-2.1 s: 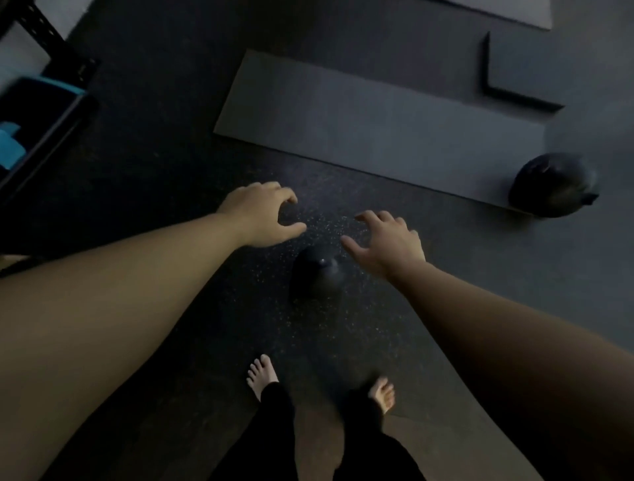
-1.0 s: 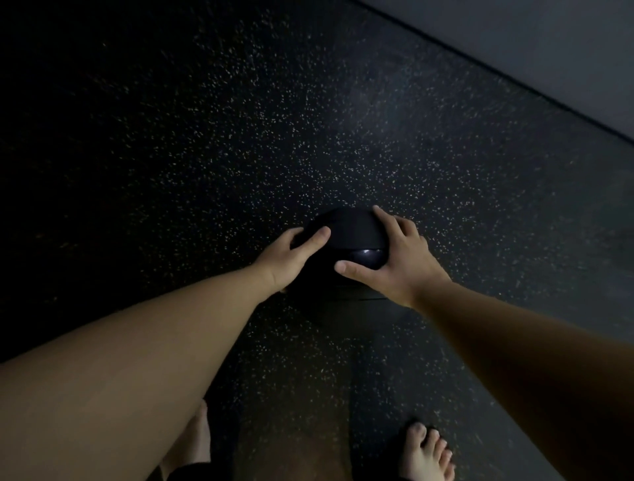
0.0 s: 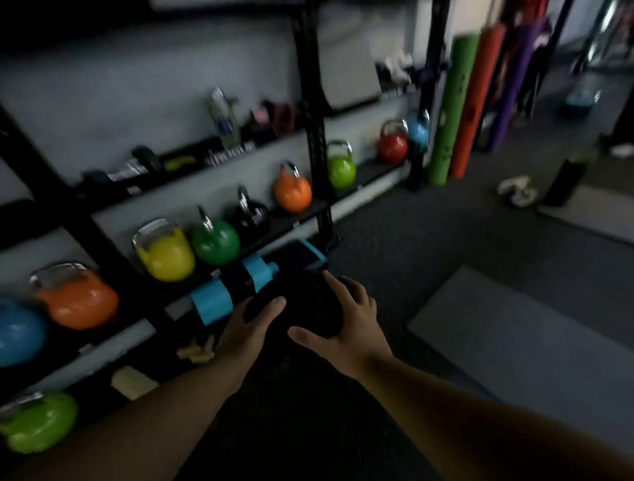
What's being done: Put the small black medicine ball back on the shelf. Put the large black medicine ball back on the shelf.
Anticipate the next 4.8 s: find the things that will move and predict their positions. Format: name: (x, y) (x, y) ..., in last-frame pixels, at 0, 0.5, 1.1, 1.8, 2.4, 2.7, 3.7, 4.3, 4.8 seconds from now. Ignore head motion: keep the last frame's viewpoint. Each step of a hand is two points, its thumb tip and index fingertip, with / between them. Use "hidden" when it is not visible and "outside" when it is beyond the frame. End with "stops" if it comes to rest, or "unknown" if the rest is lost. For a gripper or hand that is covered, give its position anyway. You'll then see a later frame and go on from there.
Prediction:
small black medicine ball: (296, 317) outside outside outside outside outside hidden hidden hidden
left hand: (281, 299)/(265, 300) outside outside outside outside outside outside unknown
right hand: (292, 334)/(326, 269) outside outside outside outside outside outside unknown

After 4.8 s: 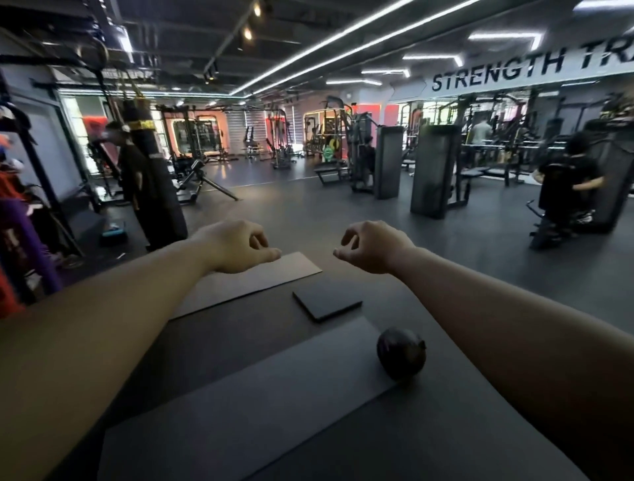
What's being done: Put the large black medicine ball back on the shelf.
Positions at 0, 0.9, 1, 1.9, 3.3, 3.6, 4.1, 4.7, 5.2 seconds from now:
large black laced medicine ball: (401, 353) (401, 353) (401, 353) (401, 353) (391, 339) (360, 296) (306, 215) (186, 179) outside
left hand: (283, 255)/(267, 253) (397, 230)/(385, 231) (397, 226)/(386, 228) (394, 297)/(385, 301) (374, 316)/(370, 329) (350, 276)/(343, 287) (292, 196)/(282, 207) (171, 135)/(127, 154) outside
right hand: (332, 252)/(344, 249) (436, 236)/(442, 236) (434, 231)/(439, 232) (416, 299)/(418, 299) (395, 311)/(392, 306) (372, 273)/(368, 265) (324, 195)/(311, 184) (219, 152)/(182, 128) (22, 147)/outside

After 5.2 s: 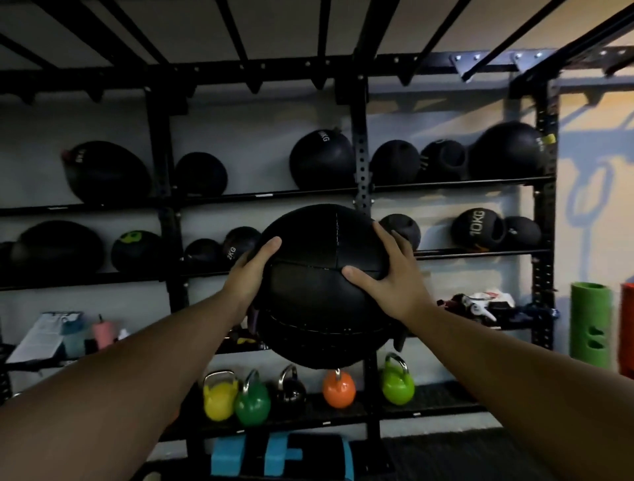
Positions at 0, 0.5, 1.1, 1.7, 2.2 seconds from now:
large black laced medicine ball: (323, 286) (310, 246) (323, 232) (329, 238) (323, 235)
left hand: (284, 239)/(280, 246) (287, 219)/(287, 225) (318, 217)/(310, 214) (330, 216)/(327, 214) (326, 220)/(324, 214)
right hand: (347, 270)/(374, 218) (317, 234)/(335, 209) (329, 223)/(335, 210) (340, 215)/(340, 216) (341, 239)/(346, 230)

